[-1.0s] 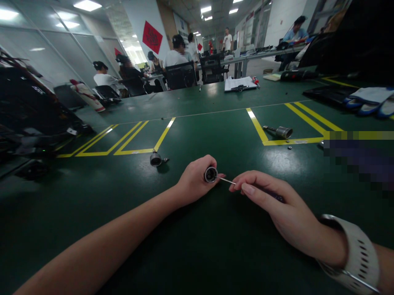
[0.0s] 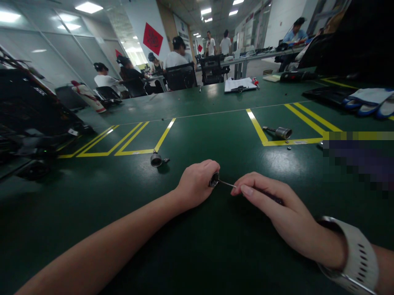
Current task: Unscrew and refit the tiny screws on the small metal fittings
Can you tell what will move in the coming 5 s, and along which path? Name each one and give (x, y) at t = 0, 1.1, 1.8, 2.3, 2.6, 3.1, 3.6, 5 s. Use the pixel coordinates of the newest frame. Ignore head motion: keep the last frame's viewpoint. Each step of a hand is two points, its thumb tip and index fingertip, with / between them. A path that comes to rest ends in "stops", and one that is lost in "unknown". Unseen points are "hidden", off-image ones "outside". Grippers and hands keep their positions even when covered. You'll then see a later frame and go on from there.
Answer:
purple-handled screwdriver: (250, 191) (248, 184) (246, 182) (246, 181) (245, 184) (247, 182) (246, 183) (253, 183)
right hand: (242, 187)/(235, 197) (246, 175)/(238, 184) (243, 175)/(234, 184) (244, 172)/(235, 181) (241, 177)/(232, 185) (246, 173)/(237, 181) (243, 173)/(236, 183) (249, 174)/(241, 184)

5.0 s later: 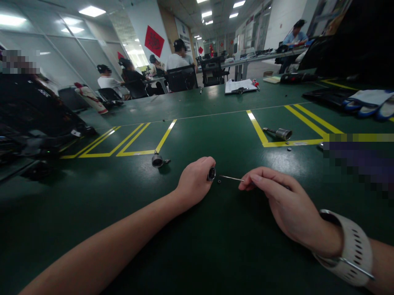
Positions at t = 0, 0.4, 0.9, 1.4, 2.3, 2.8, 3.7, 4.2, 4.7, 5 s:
purple-handled screwdriver: (254, 183) (252, 185) (250, 186) (253, 184) (255, 191) (248, 190) (246, 186) (250, 186) (254, 178) (256, 175)
left hand: (211, 172)/(213, 171) (211, 171)/(213, 172) (211, 171)/(213, 172) (210, 172)/(213, 171) (222, 176)/(219, 169) (224, 177)/(217, 179) (219, 170)/(212, 172) (215, 169)/(213, 171) (220, 175)/(217, 171) (232, 191)/(228, 176)
right hand: (250, 174)/(242, 183) (245, 179)/(236, 187) (243, 181)/(236, 188) (246, 178)/(239, 184) (246, 188)/(238, 195) (238, 187)/(229, 192) (239, 185)/(229, 186) (244, 181)/(236, 189) (251, 174)/(242, 179) (252, 172)/(244, 175)

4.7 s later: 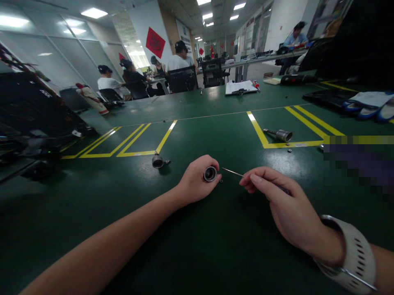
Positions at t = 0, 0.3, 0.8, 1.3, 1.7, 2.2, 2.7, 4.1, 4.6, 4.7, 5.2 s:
cup-shaped metal fitting: (210, 174) (216, 181) (218, 183) (204, 187) (165, 189) (159, 187) (158, 187) (156, 184) stops
cup-shaped metal fitting: (281, 135) (281, 135) (281, 135) (281, 135) (281, 135) (281, 135) (281, 135) (247, 191) (248, 187) (247, 187) (228, 169)
purple-handled screwdriver: (254, 179) (256, 177) (256, 176) (258, 177) (257, 181) (251, 183) (307, 120) (254, 179) (267, 163) (274, 159) (284, 165)
left hand: (220, 176)/(217, 173) (232, 193)/(228, 177) (233, 190)/(227, 185) (216, 191)/(211, 194) (173, 190)/(171, 192) (167, 188)/(166, 189) (161, 188)/(166, 174) (240, 232)/(240, 198) (244, 196)/(245, 180) (244, 196)/(245, 184) (228, 180)/(229, 161)
right hand: (251, 175)/(242, 181) (252, 174)/(244, 177) (250, 172)/(244, 175) (254, 171)/(247, 178) (251, 176)/(245, 182) (247, 179)/(241, 185) (280, 121)/(287, 116) (241, 194)/(241, 181) (262, 160)/(253, 155) (271, 155)/(263, 155) (277, 155)/(273, 165)

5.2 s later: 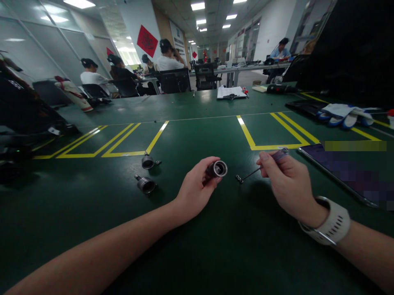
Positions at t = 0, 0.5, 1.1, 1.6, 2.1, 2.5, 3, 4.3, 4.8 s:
cup-shaped metal fitting: (218, 169) (212, 168) (213, 170) (213, 171) (215, 181) (216, 183) (230, 212) (231, 205) (230, 209)
purple-handled screwdriver: (266, 165) (266, 166) (259, 182) (243, 193) (248, 208) (249, 215) (280, 166) hidden (281, 231)
left hand: (218, 180)/(219, 161) (217, 177)/(217, 161) (214, 179)/(216, 160) (216, 176)/(215, 161) (219, 182)/(220, 172) (220, 185)/(223, 175) (231, 216)/(241, 207) (238, 211)/(237, 193) (238, 208)/(239, 196)
right hand: (260, 156)/(257, 165) (258, 157)/(257, 167) (255, 187)/(244, 183) (241, 200)/(230, 193) (243, 212)/(233, 208) (243, 218)/(234, 217) (277, 161)/(269, 169) unknown

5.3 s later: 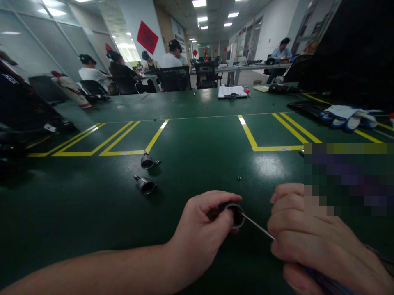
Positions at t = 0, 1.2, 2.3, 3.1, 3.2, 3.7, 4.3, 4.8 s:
cup-shaped metal fitting: (234, 216) (239, 215) (228, 195) (228, 204) (228, 205) (215, 177) (212, 156) (215, 160)
purple-handled screwdriver: (291, 254) hidden (315, 204) (286, 240) (286, 243) (280, 185) (248, 167) (245, 182)
left hand: (237, 210)/(245, 201) (244, 223)/(250, 203) (232, 200)/(234, 180) (223, 200)/(240, 190) (222, 199)/(240, 190) (221, 186)/(223, 164) (224, 163)/(220, 153) (231, 165)/(222, 160)

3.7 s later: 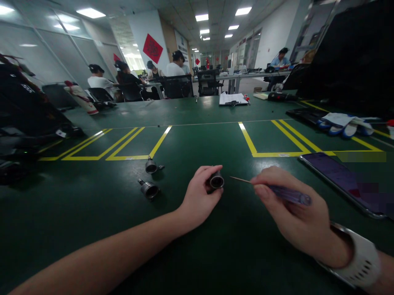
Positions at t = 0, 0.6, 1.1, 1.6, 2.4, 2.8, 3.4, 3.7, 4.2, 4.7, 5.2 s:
cup-shaped metal fitting: (216, 182) (213, 162) (216, 165) (216, 165) (215, 166) stops
purple-handled screwdriver: (271, 188) (245, 172) (243, 187) (246, 178) (245, 176) (245, 177) (242, 173) stops
left hand: (221, 190)/(223, 169) (225, 169)/(221, 159) (230, 171)/(222, 166) (229, 169)/(221, 167) (227, 169)/(220, 168) (224, 168)/(218, 167) stops
right hand: (258, 190)/(254, 190) (237, 172)/(234, 175) (235, 186)/(230, 189) (236, 177)/(232, 180) (239, 174)/(235, 179) (236, 177)/(232, 181) (240, 171)/(235, 175) stops

